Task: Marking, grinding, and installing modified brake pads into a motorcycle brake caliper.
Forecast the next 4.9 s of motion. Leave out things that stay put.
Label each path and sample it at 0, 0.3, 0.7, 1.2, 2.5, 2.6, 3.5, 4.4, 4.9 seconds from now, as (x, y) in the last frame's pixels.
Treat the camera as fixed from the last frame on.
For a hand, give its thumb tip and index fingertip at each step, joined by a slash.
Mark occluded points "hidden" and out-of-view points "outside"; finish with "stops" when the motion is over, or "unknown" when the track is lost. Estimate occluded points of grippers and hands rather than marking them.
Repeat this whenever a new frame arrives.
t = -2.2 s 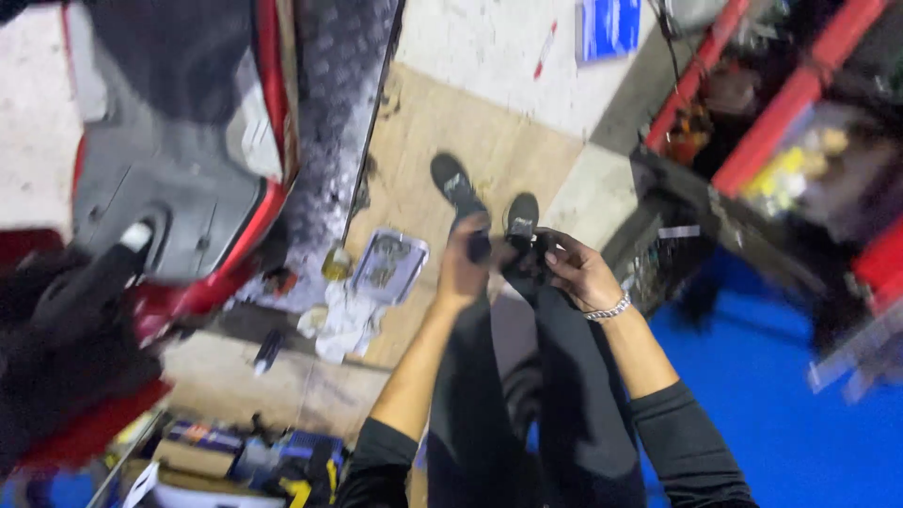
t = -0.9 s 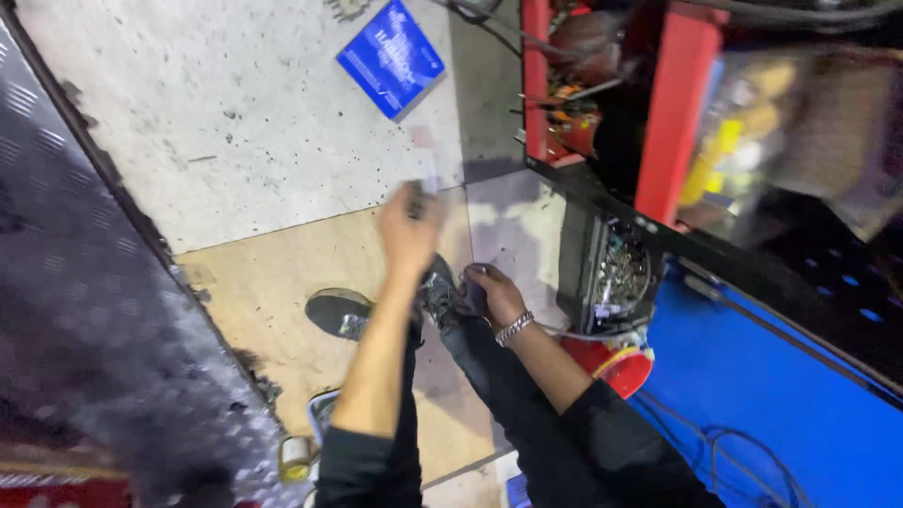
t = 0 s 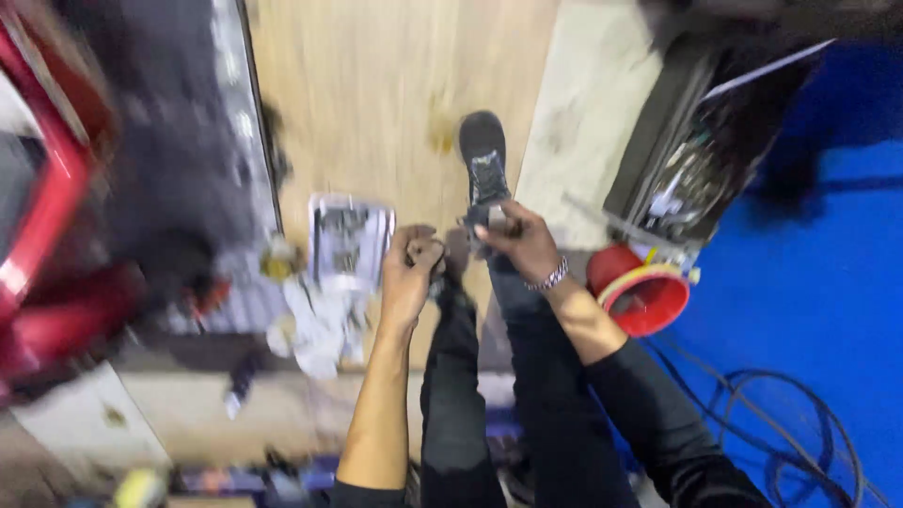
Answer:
grey brake pad: (487, 226) (441, 326) (363, 342) (325, 312) (311, 336) (305, 341) (304, 352) (312, 353) (331, 345)
grey brake pad: (423, 254) (412, 344) (345, 354) (296, 319) (281, 353) stops
left hand: (436, 249)/(433, 234) (434, 333)/(413, 323) (342, 358)/(341, 351) (297, 323)/(293, 312) (278, 359)/(272, 352) (282, 358)/(271, 352) (309, 368)/(285, 359) (303, 380)/(279, 372) (328, 365)/(300, 355)
right hand: (473, 232)/(485, 204) (431, 329)/(432, 309) (358, 354)/(351, 334) (324, 323)/(313, 304) (312, 341)/(312, 330) (308, 347)/(305, 336) (308, 357)/(303, 347) (314, 354)/(310, 348) (332, 341)/(333, 345)

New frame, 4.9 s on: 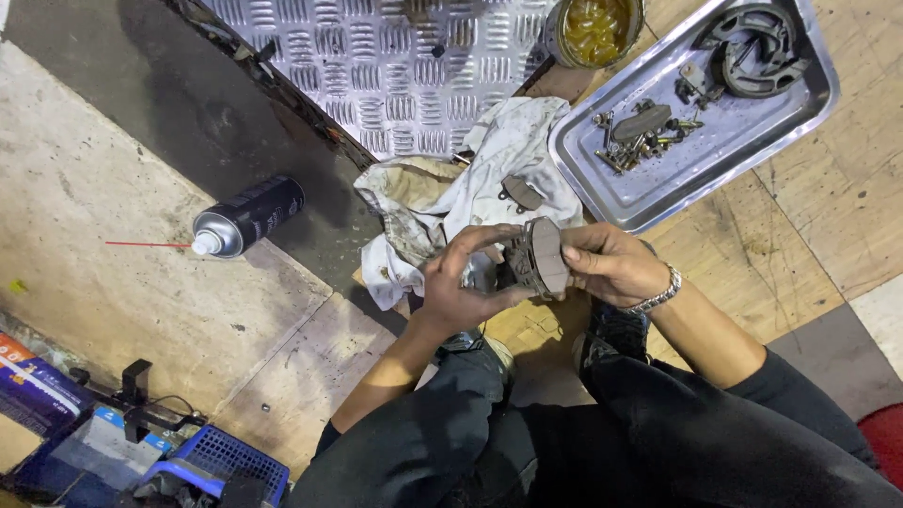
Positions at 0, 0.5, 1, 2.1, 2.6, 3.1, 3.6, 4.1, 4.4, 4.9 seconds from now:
grey brake pad: (545, 257) (558, 265) (589, 220) (552, 213) (551, 216) (551, 215) (548, 212) (527, 220) (526, 228) hidden
grey brake pad: (521, 192) (521, 192) hidden (531, 209) (536, 213) (538, 212) (542, 212) (518, 225) (522, 241) (518, 222)
left hand: (537, 288)/(506, 229) (541, 294)/(514, 235) (524, 195)/(530, 186) (530, 231)/(515, 212) (533, 235)/(519, 209) (533, 235)/(523, 208) (555, 249)/(537, 210) (519, 236)/(507, 204) (520, 253)/(503, 216) (525, 233)/(488, 194)
right hand: (561, 251)/(544, 261) (568, 265)/(547, 258) (596, 219)/(584, 209) (553, 233)/(566, 191) (551, 235)/(565, 194) (549, 236)/(562, 191) (539, 228)/(556, 191) (534, 213)/(543, 181) (516, 229)/(525, 211) (504, 205)/(506, 191)

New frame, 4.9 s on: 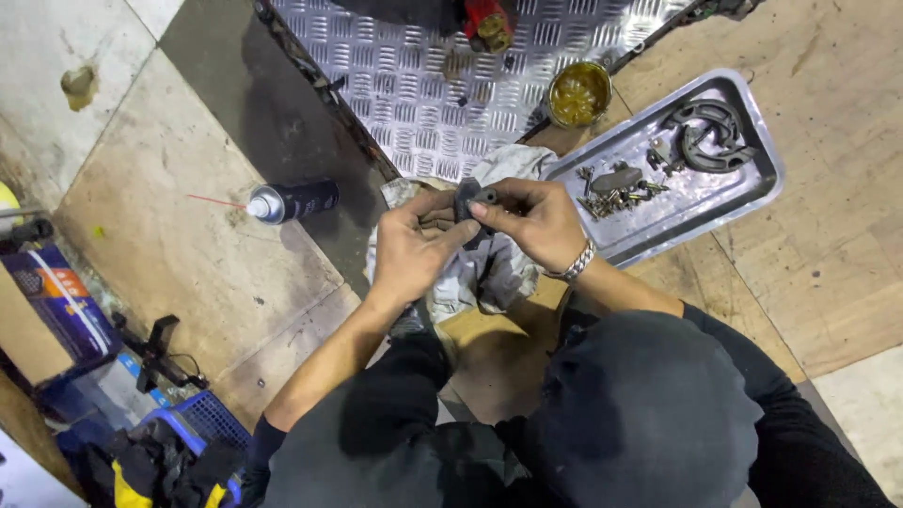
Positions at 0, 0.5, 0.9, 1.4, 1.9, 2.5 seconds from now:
grey brake pad: (470, 207) (467, 209) (479, 200) (477, 207) (448, 174) (372, 145)
red brake caliper: (487, 23) (487, 23) (487, 23) (487, 23) (487, 23) (472, 49)
left hand: (484, 228)/(466, 199) (473, 225)/(474, 187) (470, 214)/(473, 178) (473, 226)/(479, 184) (450, 189)/(446, 157) (376, 159)/(375, 139)
right hand: (476, 209)/(482, 202) (485, 221)/(490, 207) (505, 217)/(511, 198) (502, 211)/(503, 198) (480, 168)/(484, 163) (471, 57)/(485, 28)

